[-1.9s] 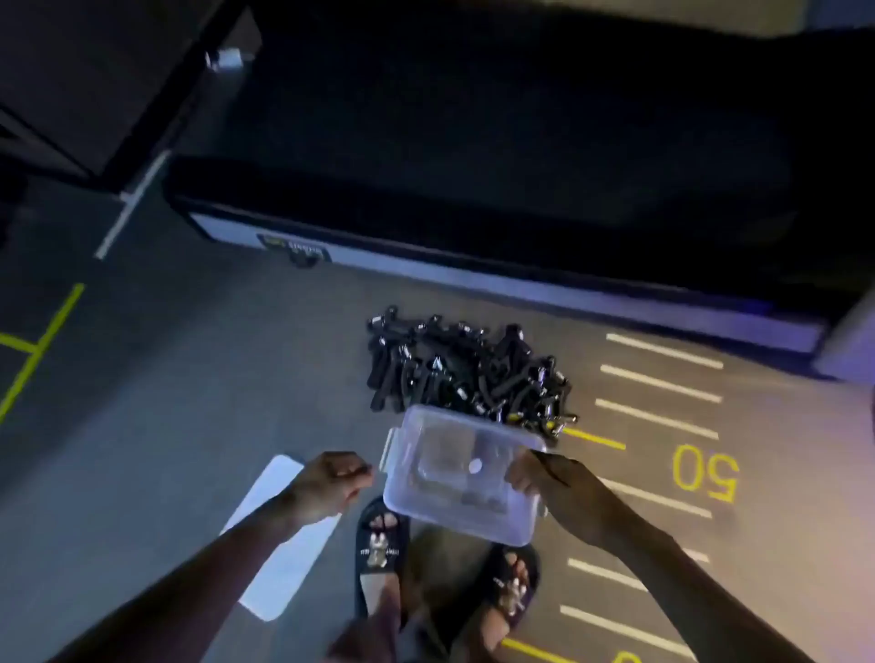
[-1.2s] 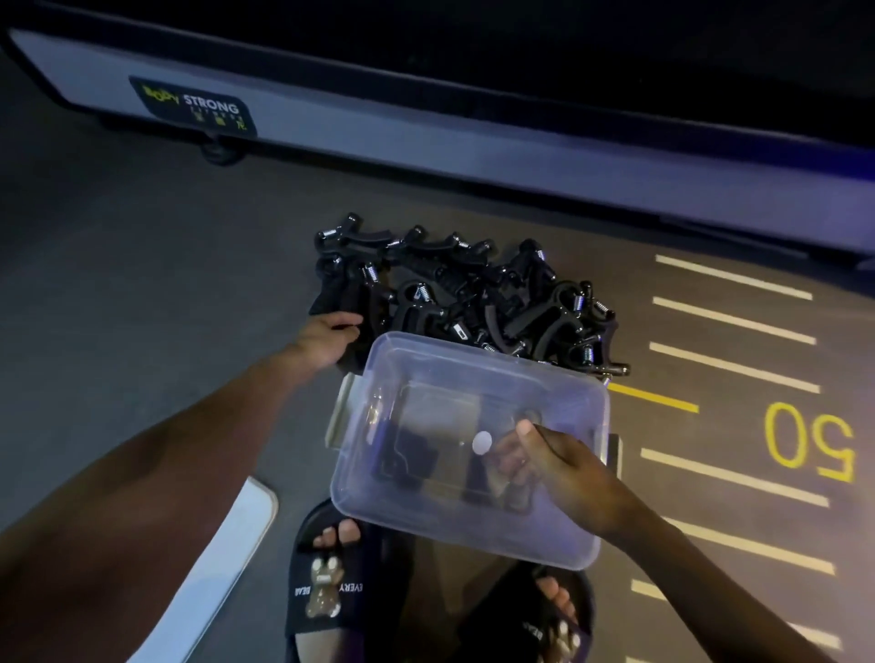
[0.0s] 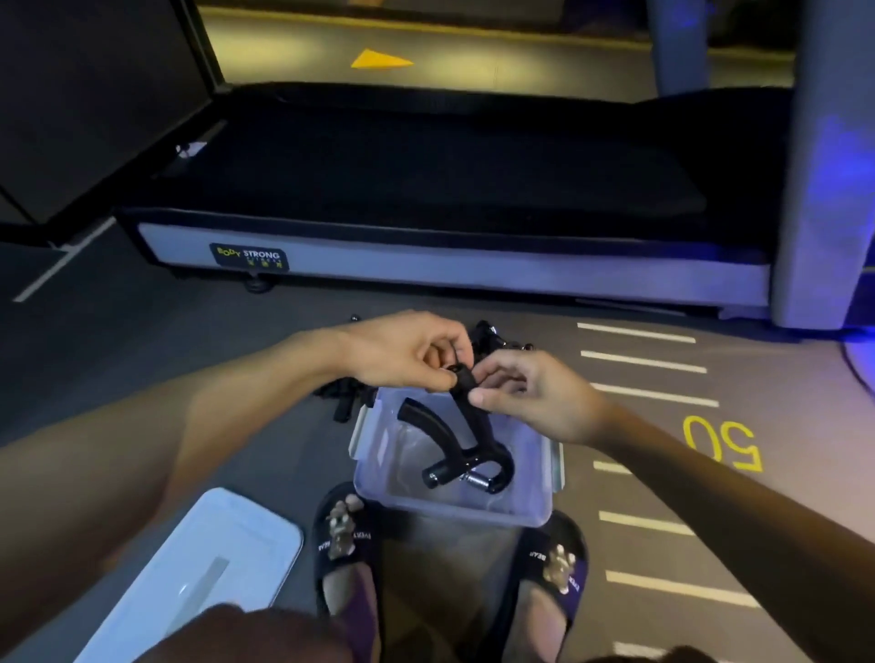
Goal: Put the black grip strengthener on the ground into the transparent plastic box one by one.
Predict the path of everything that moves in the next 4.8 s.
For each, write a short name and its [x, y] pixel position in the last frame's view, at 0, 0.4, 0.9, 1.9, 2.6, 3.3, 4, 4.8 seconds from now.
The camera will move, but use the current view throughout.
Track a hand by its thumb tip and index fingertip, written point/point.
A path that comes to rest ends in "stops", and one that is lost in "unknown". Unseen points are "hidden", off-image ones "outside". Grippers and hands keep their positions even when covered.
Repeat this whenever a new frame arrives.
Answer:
transparent plastic box: [455, 458] [455, 458] [461, 449] [464, 440] [462, 443] [462, 443] [467, 447] [466, 449]
black grip strengthener: [462, 435] [447, 429] [430, 446] [402, 467] [403, 452] [401, 465] [401, 465] hidden
black grip strengthener: hidden hidden [350, 358] [350, 358] [345, 363] [391, 416] [425, 458] [406, 475]
left hand: [451, 383]/[467, 370] [418, 382]/[424, 369] [416, 382]/[422, 378] [411, 373]/[418, 372] [340, 380]/[342, 375] [376, 390]/[379, 382] [392, 388]/[388, 372] [385, 393]/[389, 383]
right hand: [470, 398]/[471, 387] [455, 395]/[469, 403] [431, 428]/[436, 429] [405, 462]/[406, 430] [411, 441]/[407, 424] [445, 403]/[439, 398] [432, 437]/[437, 444] [414, 453]/[422, 463]

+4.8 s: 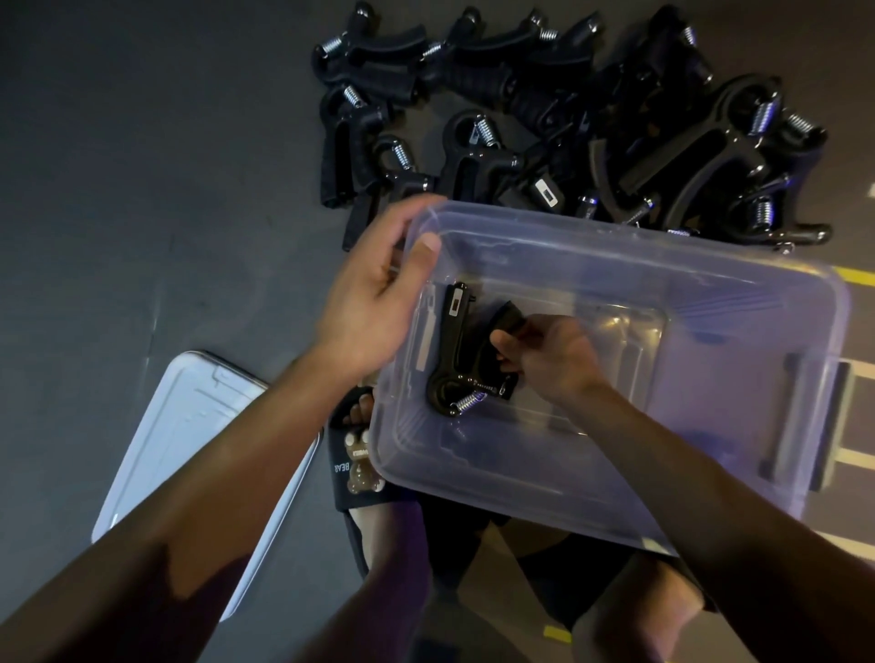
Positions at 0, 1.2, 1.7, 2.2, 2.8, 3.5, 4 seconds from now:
black grip strengthener: [387, 185] [373, 205] [401, 279] [468, 456] [497, 363] [465, 356] [466, 356]
left hand: [427, 237]/[437, 206] [343, 231]/[352, 212] unknown
right hand: [485, 335]/[497, 345] [493, 350]/[509, 348] [510, 346]/[505, 331] [499, 393]/[513, 375] [512, 342]/[519, 358] [477, 339]/[500, 352] [485, 343]/[508, 340]

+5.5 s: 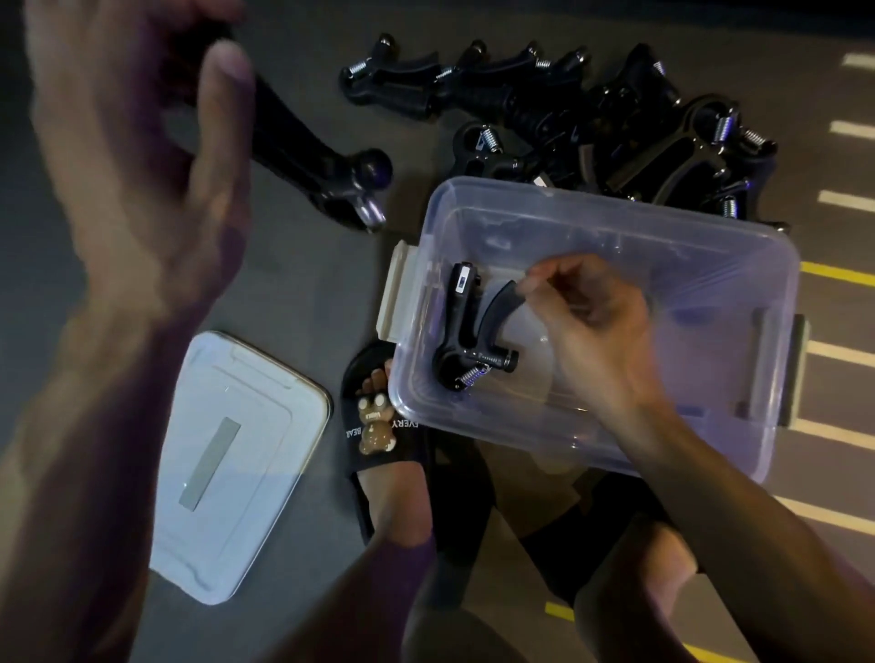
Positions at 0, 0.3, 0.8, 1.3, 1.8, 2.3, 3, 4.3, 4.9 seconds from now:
transparent plastic box: [595, 328] [595, 328] [595, 328] [596, 331] [596, 332] [597, 343] [593, 344] stops
black grip strengthener: [301, 150] [485, 283] [509, 310] [471, 335] [468, 337] [470, 344] [459, 363] [459, 363] hidden
black grip strengthener: hidden hidden hidden hidden hidden hidden [502, 235] [509, 341] [472, 343]
left hand: [204, 44]/[230, 8] [495, 199]/[495, 185] [464, 195]/[461, 145] [439, 212]/[439, 176] [437, 212]/[441, 179] [430, 193]/[455, 191] [505, 222]/[512, 202] [558, 248]/[549, 253] [488, 187]/[504, 182]
right hand: [530, 280]/[530, 280] [549, 266]/[536, 264] [522, 287]/[536, 288] [487, 311]/[501, 319] [479, 331]/[504, 329] [487, 332]/[513, 333] [516, 291]/[529, 308] [540, 318]/[545, 320] [493, 317]/[501, 330]

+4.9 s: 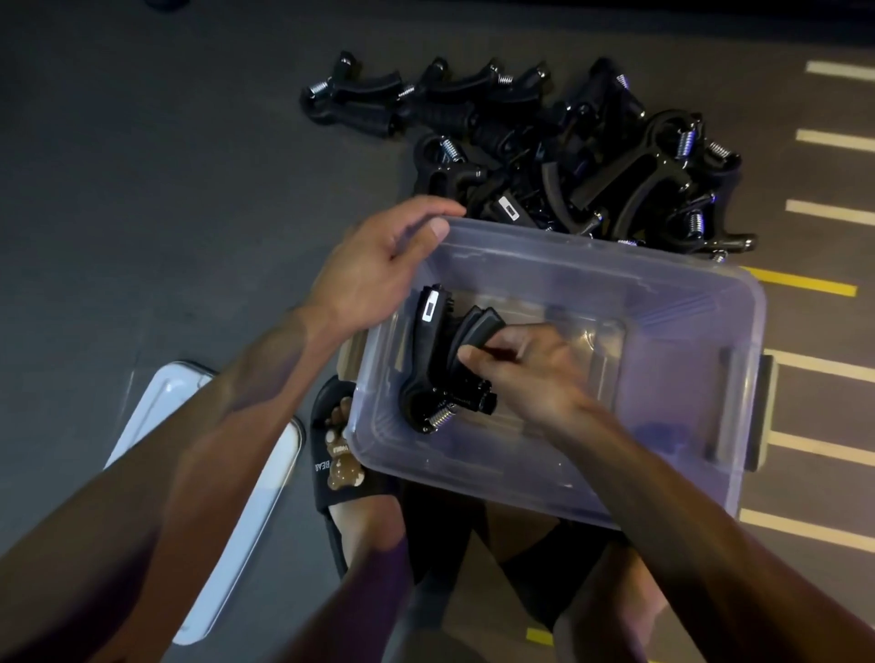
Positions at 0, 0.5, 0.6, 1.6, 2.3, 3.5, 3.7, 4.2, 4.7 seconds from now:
transparent plastic box: [554, 376] [560, 389] stops
black grip strengthener: [448, 361] [442, 381] [442, 382] [443, 395] [443, 395] hidden hidden hidden hidden
black grip strengthener: [444, 172] [444, 172] [444, 172] [420, 169] [463, 310] [445, 381] [444, 377] [448, 366] [448, 366]
left hand: [441, 217]/[460, 210] [439, 238]/[456, 230] [441, 240]/[458, 232] [413, 195]/[409, 175] [447, 235]/[442, 186] [416, 254]/[420, 235] [378, 217]/[408, 233] [423, 238]/[440, 232] [412, 253]/[421, 249]
right hand: [456, 346]/[466, 358] [447, 371]/[480, 346] [452, 367]/[488, 342] [484, 302]/[514, 315] [559, 301]/[555, 281] [462, 349]/[489, 367] [471, 344]/[502, 371] [498, 288]/[526, 338] [504, 288]/[526, 336]

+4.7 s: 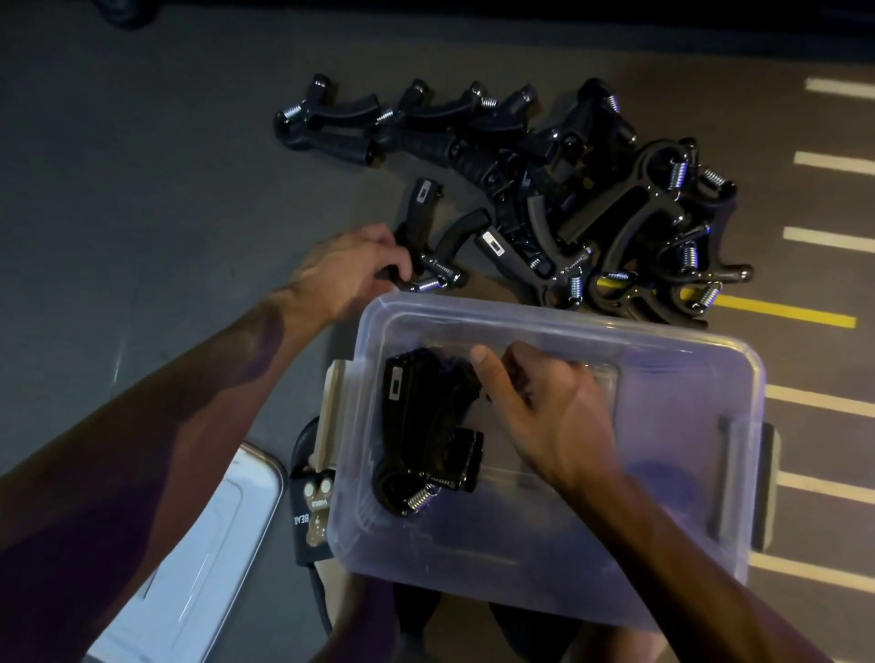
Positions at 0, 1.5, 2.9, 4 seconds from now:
black grip strengthener: [435, 246] [426, 446] stops
left hand: [393, 290]/[403, 286] [350, 361]/[350, 300] [394, 311]/[406, 302] [421, 286]/[425, 316]
right hand: [484, 351]/[510, 393] [445, 429]/[462, 407] [546, 337]/[545, 342] [482, 269]/[496, 215]

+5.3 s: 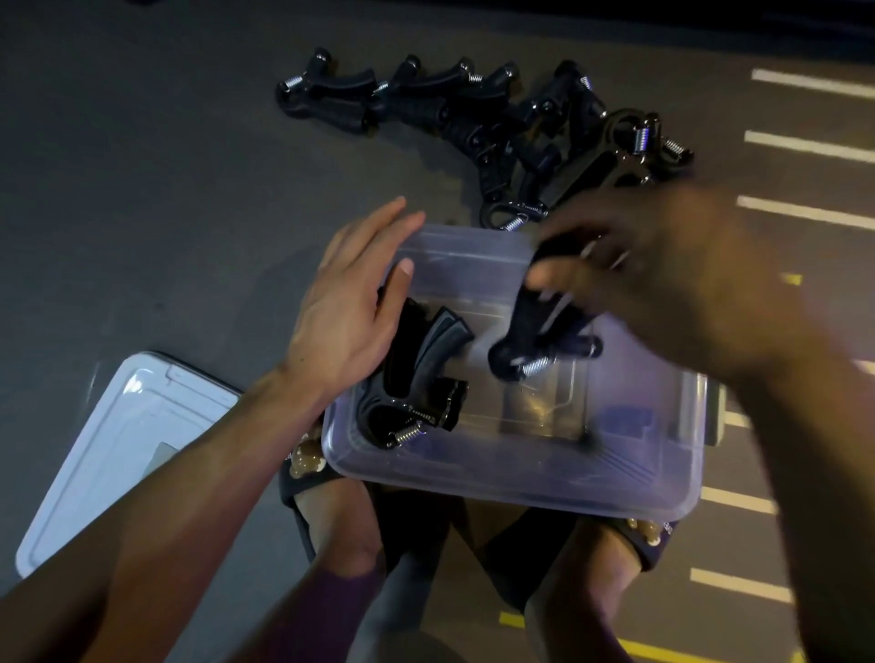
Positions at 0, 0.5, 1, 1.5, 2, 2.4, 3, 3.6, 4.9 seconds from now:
black grip strengthener: [544, 321] [503, 379] [500, 384] [499, 383] [499, 376] [499, 376] [499, 376] [499, 376] hidden
black grip strengthener: [417, 93] [417, 93] [417, 93] [417, 93] [417, 93] [416, 89] [441, 86] [565, 318] [502, 380]
left hand: [402, 259]/[412, 216] [401, 257]/[411, 214] [401, 259]/[411, 216] [399, 256]/[413, 218] [407, 218]/[427, 218] [404, 224]/[426, 221] [407, 225]/[429, 222] [413, 271]/[418, 231] [409, 266]/[414, 226]
right hand: [526, 272]/[537, 255] [478, 330]/[486, 328] [498, 351]/[472, 316] [506, 351]/[473, 323] [501, 146]/[490, 142] [426, 133]/[419, 96] [472, 19]/[491, 4] [599, 229]/[615, 203] [492, 334]/[483, 306]

